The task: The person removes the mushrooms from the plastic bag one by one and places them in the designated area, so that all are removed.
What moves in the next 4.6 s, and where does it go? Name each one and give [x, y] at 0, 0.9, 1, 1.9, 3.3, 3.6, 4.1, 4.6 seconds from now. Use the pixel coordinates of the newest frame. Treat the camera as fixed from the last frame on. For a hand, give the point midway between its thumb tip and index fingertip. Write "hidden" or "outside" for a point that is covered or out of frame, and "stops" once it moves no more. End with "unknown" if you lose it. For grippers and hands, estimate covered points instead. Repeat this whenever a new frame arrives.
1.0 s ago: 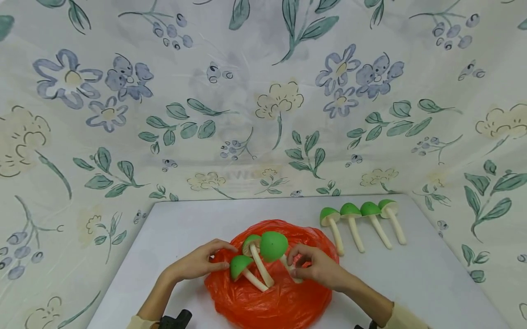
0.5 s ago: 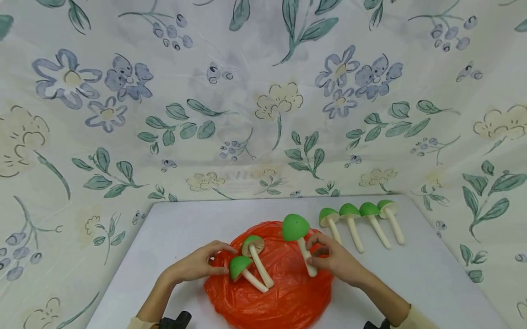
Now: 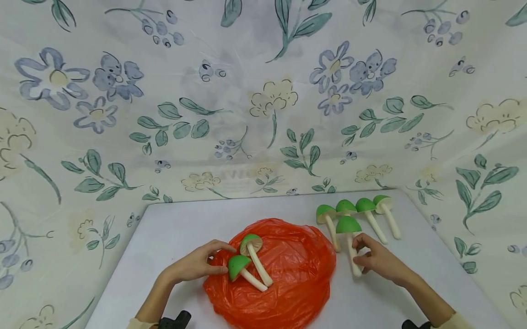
green-capped toy mushroom: [351, 242] [357, 257] stops
green-capped toy mushroom: [256, 258] [256, 258] [256, 258] [256, 258] [262, 252] [268, 250] [284, 241] [321, 235]
right hand: [337, 251] [344, 260] [340, 256] [256, 254] [258, 262] [263, 259] [284, 252] [321, 248]

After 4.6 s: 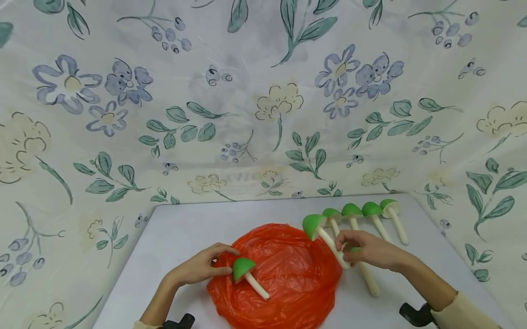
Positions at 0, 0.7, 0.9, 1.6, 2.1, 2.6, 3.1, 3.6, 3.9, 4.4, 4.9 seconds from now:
green-capped toy mushroom: [326, 239] [378, 231] [382, 247] stops
green-capped toy mushroom: [250, 278] [250, 278] [250, 278] [250, 278] [250, 278] [250, 278] [250, 278] [250, 278] [250, 279] [250, 275] [261, 263]
right hand: [326, 252] [373, 249] [376, 259] [375, 259] [361, 228] [298, 236] [259, 271] [245, 285] [246, 289] [249, 277] [264, 266]

